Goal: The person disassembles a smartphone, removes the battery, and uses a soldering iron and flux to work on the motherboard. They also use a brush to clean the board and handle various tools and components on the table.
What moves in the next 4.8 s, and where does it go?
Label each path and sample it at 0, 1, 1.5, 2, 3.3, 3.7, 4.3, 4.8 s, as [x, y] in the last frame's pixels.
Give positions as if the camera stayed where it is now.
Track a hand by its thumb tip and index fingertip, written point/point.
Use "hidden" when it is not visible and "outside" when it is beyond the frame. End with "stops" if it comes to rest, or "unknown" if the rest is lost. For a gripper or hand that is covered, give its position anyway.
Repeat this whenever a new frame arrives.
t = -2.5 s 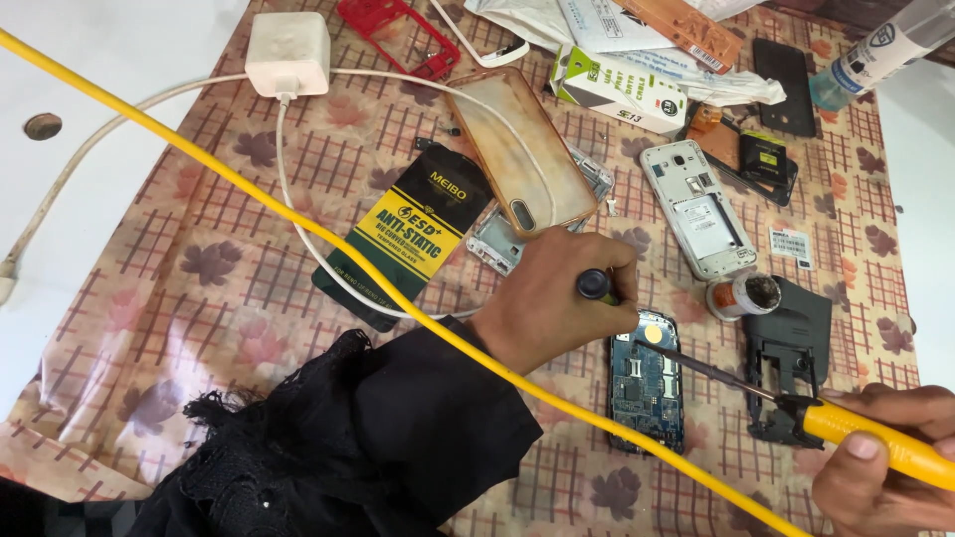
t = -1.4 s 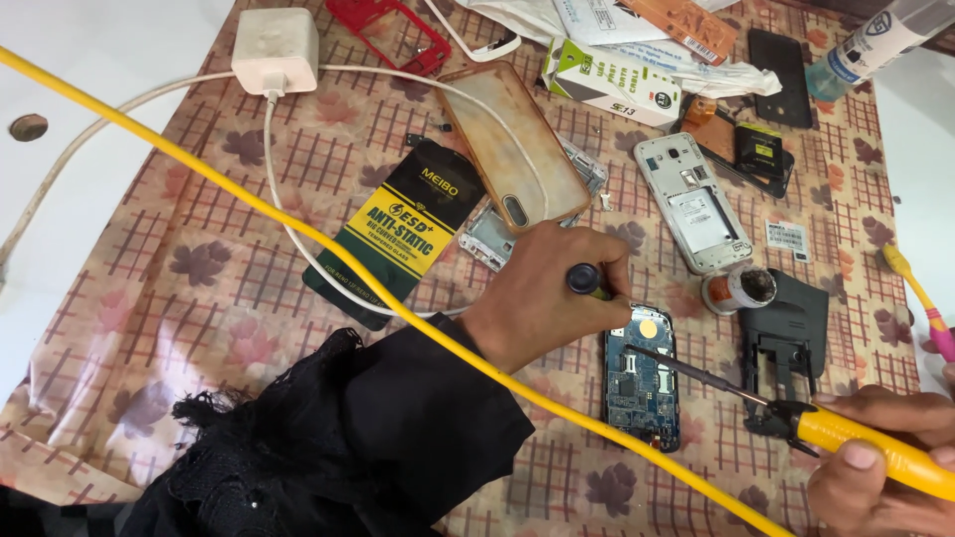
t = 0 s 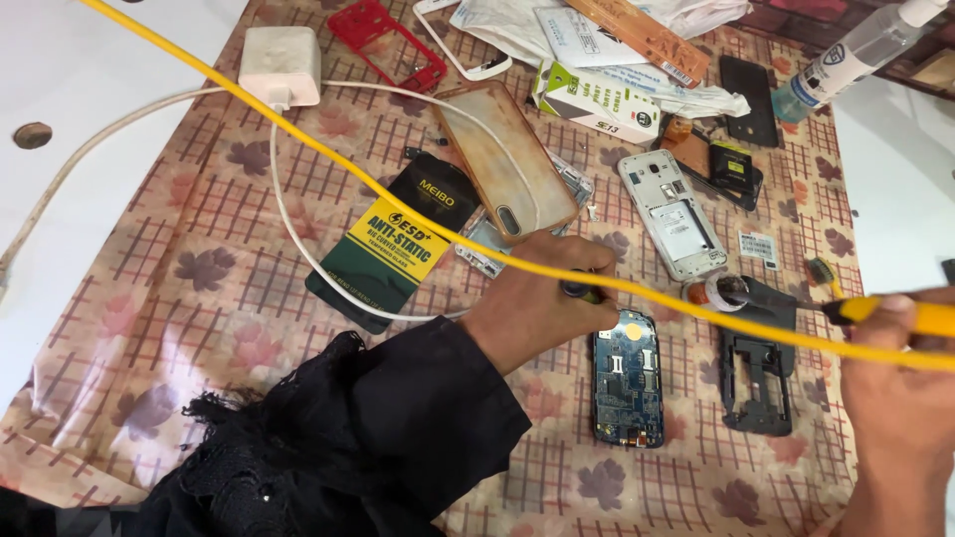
yellow-handled soldering iron: [857, 310] [907, 322] [860, 356] [796, 376] [777, 390] [778, 388] [791, 393] [790, 394]
left hand: [615, 311]/[609, 275] [610, 316]/[605, 296] [605, 315]/[604, 276] [610, 314]/[605, 290] [608, 316]/[607, 294] [613, 314]/[612, 283] [613, 314]/[605, 292] [614, 317]/[600, 301]
right hand: [896, 318]/[886, 323] [933, 339]/[892, 345] [918, 360]/[863, 371] [851, 369]/[822, 377] [802, 389]/[856, 399] [804, 391]/[865, 399] [835, 399]/[832, 403] [824, 398]/[817, 387]

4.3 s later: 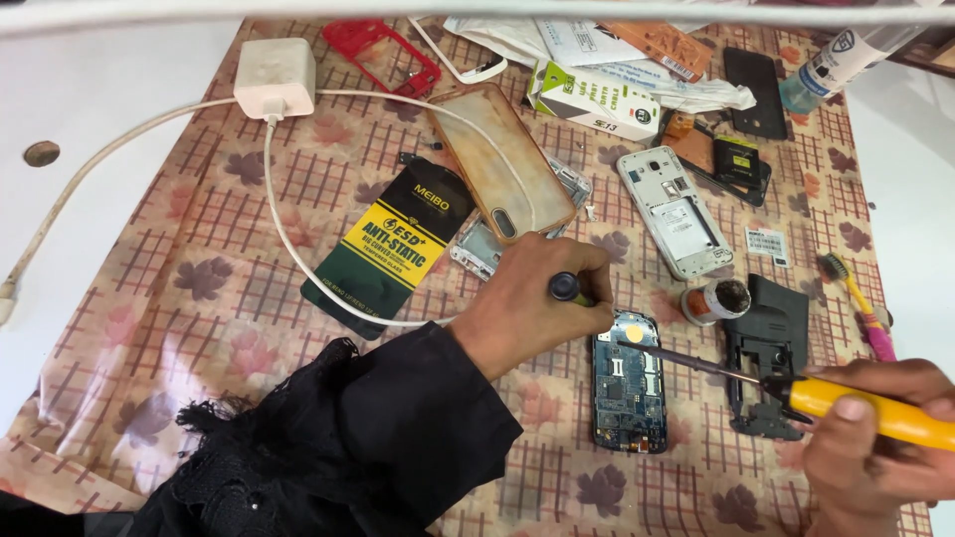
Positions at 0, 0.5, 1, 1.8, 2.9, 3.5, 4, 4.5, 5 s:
yellow-handled soldering iron: [806, 395] [805, 395] [802, 401] [804, 401] [795, 419] [819, 399] [806, 399] stops
small screwdriver with black cap: [569, 289] [578, 291] [577, 291] [580, 292] [583, 296] [580, 292] [585, 294] stops
right hand: [851, 401]/[849, 405] [840, 399]/[834, 389] [834, 400]/[857, 406] [841, 404]/[904, 407] [821, 405]/[895, 407] [846, 403]/[904, 400] [841, 395]/[861, 389] [828, 399]/[861, 392] [835, 399]/[879, 399]

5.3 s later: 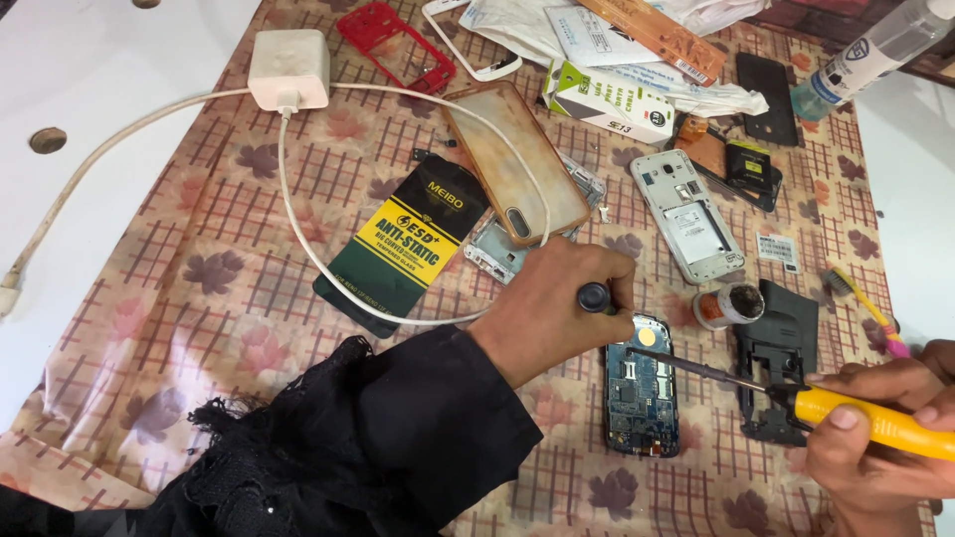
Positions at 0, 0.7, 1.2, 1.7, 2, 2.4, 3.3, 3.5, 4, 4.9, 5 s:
yellow-handled soldering iron: [810, 406] [803, 393] [801, 391] [799, 389] [798, 391] [794, 389] [799, 397] stops
right hand: [838, 398]/[886, 397] [836, 393]/[868, 389] [833, 390]/[889, 386] [828, 389]/[886, 393] [827, 389]/[887, 391] [824, 388]/[884, 394] [819, 395]/[872, 395] [820, 396]/[858, 393] [828, 406]/[863, 404] [833, 405]/[846, 402] [834, 403]/[844, 400]

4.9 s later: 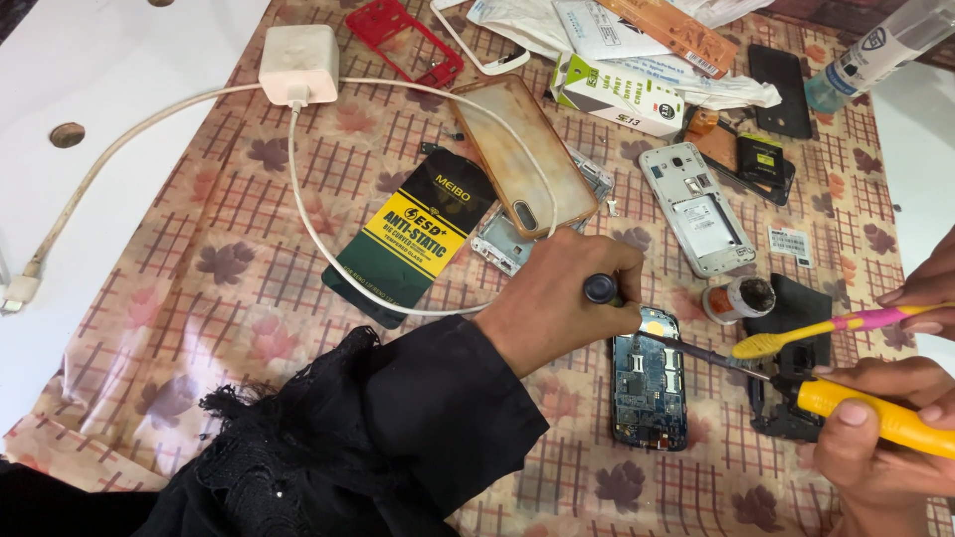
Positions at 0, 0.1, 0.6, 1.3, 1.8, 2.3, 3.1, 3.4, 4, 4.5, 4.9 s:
yellow-handled soldering iron: [813, 397] [813, 397] [813, 399] [814, 401] [812, 403] [809, 404] [815, 417] [813, 416] stops
right hand: [846, 402]/[860, 399] [847, 400]/[859, 397] [847, 406]/[860, 401] [844, 404]/[855, 399] [846, 410]/[879, 410] [842, 410]/[890, 410] [815, 395]/[823, 369] [821, 287]/[742, 253] [806, 391]/[747, 347] [831, 402]/[846, 406] [762, 413]/[692, 340]

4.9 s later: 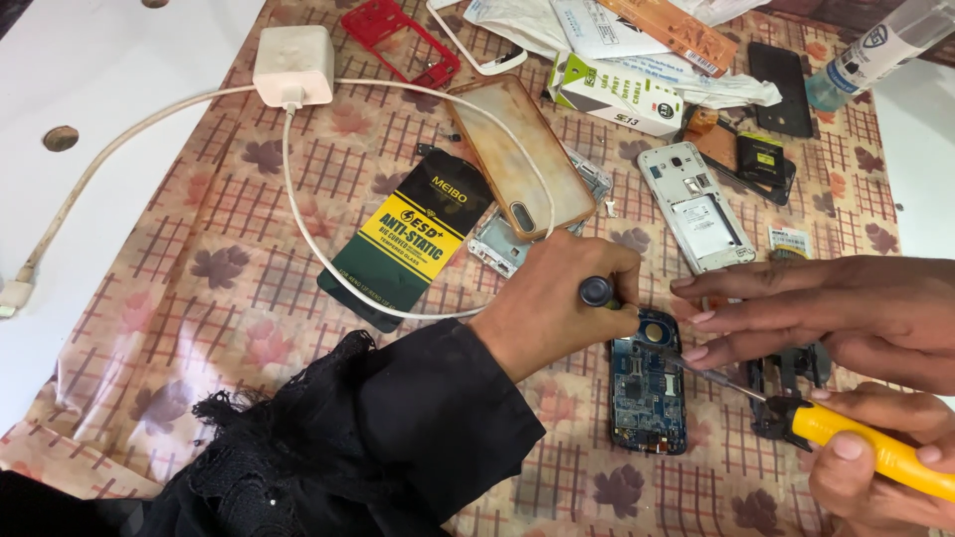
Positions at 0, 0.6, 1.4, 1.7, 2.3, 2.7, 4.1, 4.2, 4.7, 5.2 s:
right hand: [761, 416]/[691, 342] [825, 425]/[848, 439] [836, 427]/[865, 446] [834, 436]/[912, 444] [830, 433]/[905, 441] [830, 432]/[913, 436] [838, 425]/[832, 430] [838, 438]/[831, 450] [837, 430]/[837, 452] [848, 434]/[849, 427]

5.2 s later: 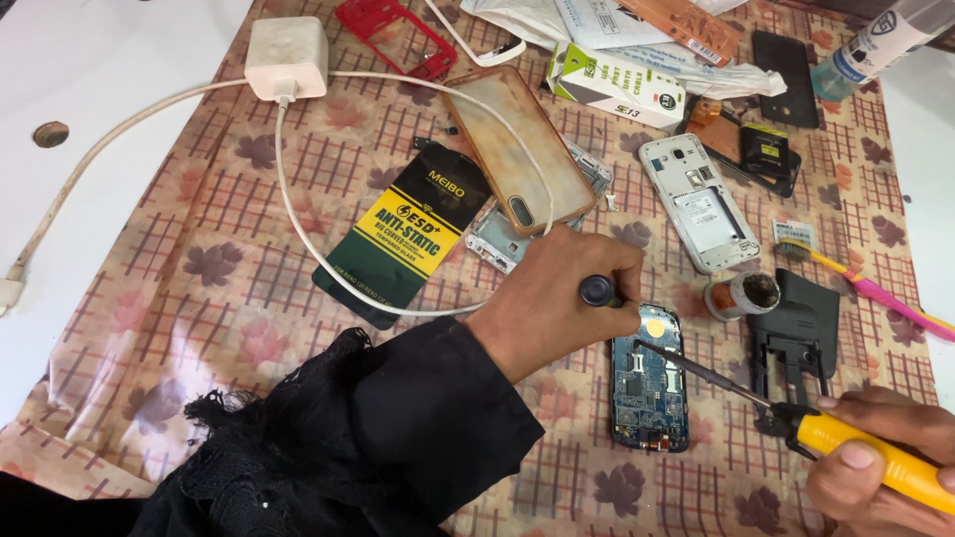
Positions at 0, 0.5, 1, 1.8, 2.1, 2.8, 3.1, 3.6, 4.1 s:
right hand: [853, 430]/[854, 423] [844, 427]/[847, 441] [842, 430]/[844, 462] [844, 437]/[862, 446] [847, 437]/[842, 450] [836, 432]/[839, 447] [833, 431]/[852, 434] [838, 442]/[850, 445] [831, 437]/[840, 461]

